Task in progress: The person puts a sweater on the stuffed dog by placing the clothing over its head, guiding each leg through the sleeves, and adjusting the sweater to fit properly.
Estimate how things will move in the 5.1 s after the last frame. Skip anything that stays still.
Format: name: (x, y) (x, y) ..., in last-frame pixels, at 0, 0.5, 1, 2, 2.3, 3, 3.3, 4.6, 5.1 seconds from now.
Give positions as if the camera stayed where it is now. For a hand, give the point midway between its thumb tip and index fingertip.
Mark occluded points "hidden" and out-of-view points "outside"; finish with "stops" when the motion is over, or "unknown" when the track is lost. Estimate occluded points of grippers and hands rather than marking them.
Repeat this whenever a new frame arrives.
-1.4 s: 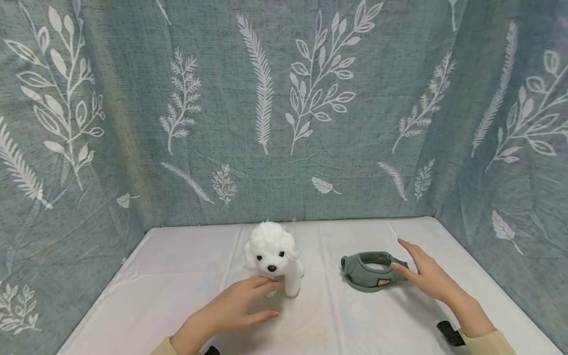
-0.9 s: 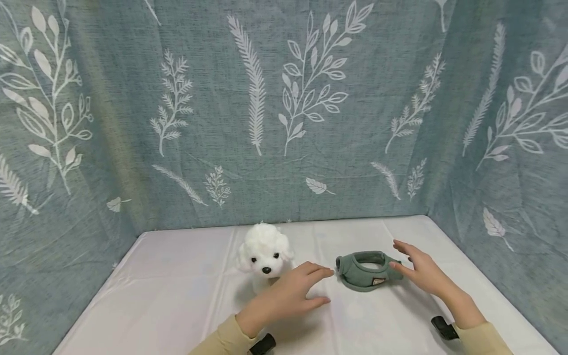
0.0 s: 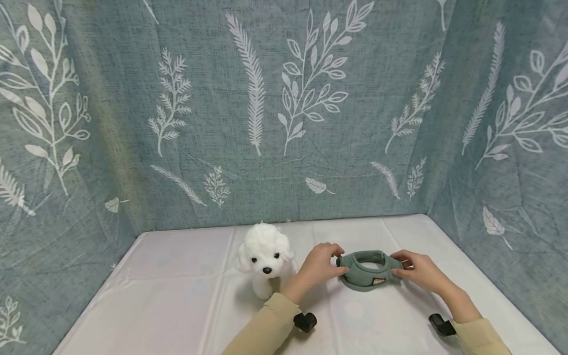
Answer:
green toy sweater: (367, 273) (366, 275) (363, 271) (329, 245) (308, 234) (271, 228) (264, 231) (261, 244) (262, 245)
left hand: (334, 259) (330, 264) (326, 258) (290, 232) (268, 222) (232, 219) (224, 223) (222, 241) (224, 243)
right hand: (375, 262) (375, 263) (373, 256) (344, 226) (328, 217) (293, 210) (284, 213) (279, 229) (281, 230)

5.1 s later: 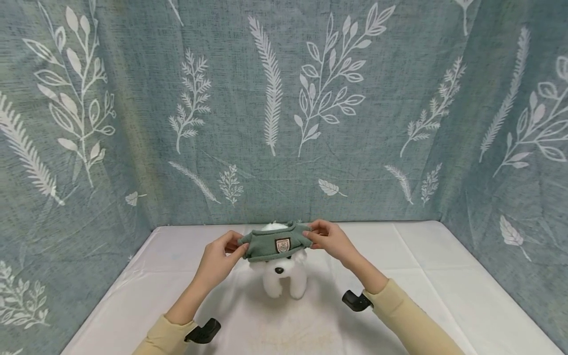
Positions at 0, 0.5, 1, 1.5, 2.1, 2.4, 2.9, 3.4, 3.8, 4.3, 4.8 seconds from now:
green toy sweater: (274, 244) (274, 243) (275, 242) (273, 241) (274, 244) (275, 246) (275, 247) (276, 250) (277, 254) (278, 259) (279, 260)
left hand: (238, 240) (232, 244) (248, 258) (251, 256) (250, 262) (251, 264) (249, 256) (248, 260) (244, 266) stops
right hand: (293, 230) (302, 235) (288, 249) (283, 248) (283, 252) (283, 252) (282, 260) (283, 263) (287, 268) (288, 274) (285, 274)

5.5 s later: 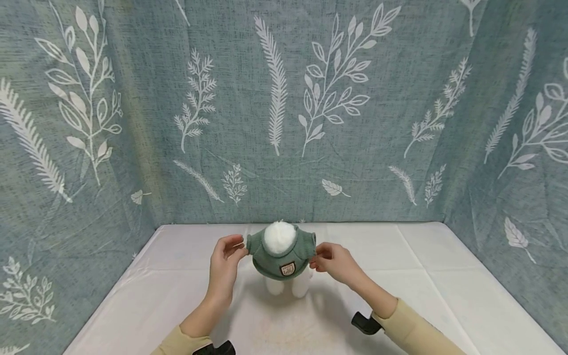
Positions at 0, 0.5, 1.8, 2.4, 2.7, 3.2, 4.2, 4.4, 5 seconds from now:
left hand: (235, 240) (258, 228) (260, 239) (259, 245) (260, 245) (259, 242) (268, 229) (269, 232) (272, 238)
right hand: (300, 252) (283, 228) (286, 239) (286, 243) (286, 243) (286, 242) (294, 258) (282, 270) (279, 269)

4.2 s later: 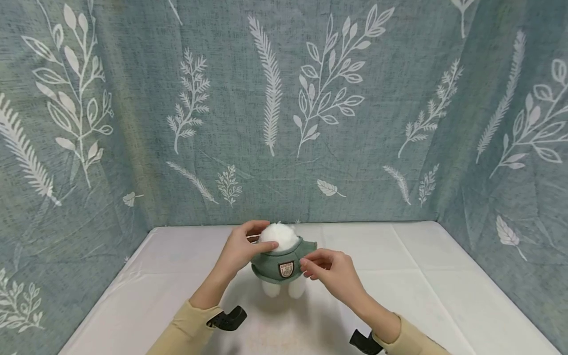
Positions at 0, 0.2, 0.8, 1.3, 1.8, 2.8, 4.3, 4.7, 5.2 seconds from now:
green toy sweater: (281, 262) (282, 263) (282, 265) (282, 267) (285, 270) (284, 277) stops
right hand: (290, 259) (278, 272) (275, 271) (280, 275) (281, 282) (280, 291) (280, 288) (295, 269) (295, 252)

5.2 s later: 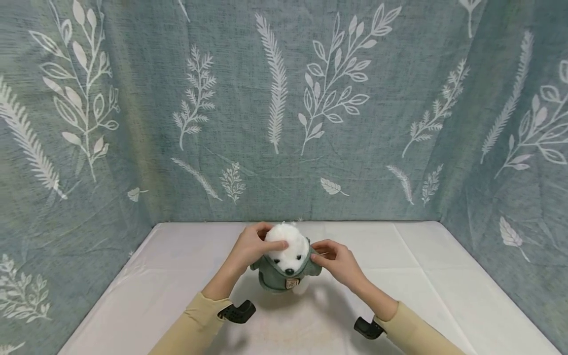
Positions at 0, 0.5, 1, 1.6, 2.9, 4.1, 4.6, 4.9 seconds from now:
left hand: (273, 235) (271, 236) (272, 237) (255, 243) (254, 256) (252, 260) (246, 241) (255, 240)
right hand: (299, 249) (299, 253) (297, 244) (273, 233) (293, 237) (303, 254) (310, 237) (299, 240)

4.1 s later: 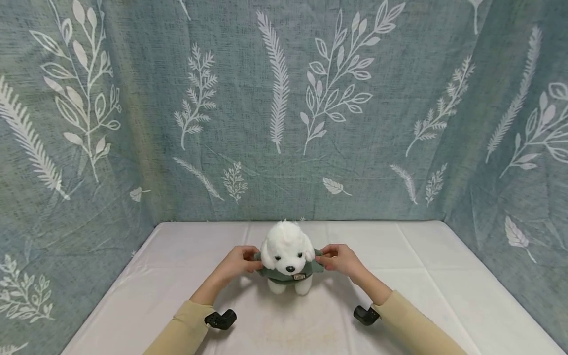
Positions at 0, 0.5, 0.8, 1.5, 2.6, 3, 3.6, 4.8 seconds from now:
green toy sweater: (288, 274) (288, 275) (288, 275) (291, 274) (302, 271) (296, 266) (293, 261) (290, 262)
white stuffed dog: (288, 258) (288, 258) (287, 259) (292, 257) (301, 262) (296, 261) (296, 262) (306, 273)
left hand: (254, 260) (248, 242) (257, 240) (266, 240) (267, 235) (263, 231) (263, 233) (273, 240)
right hand: (305, 254) (313, 237) (301, 240) (295, 242) (298, 237) (296, 242) (295, 253) (307, 246)

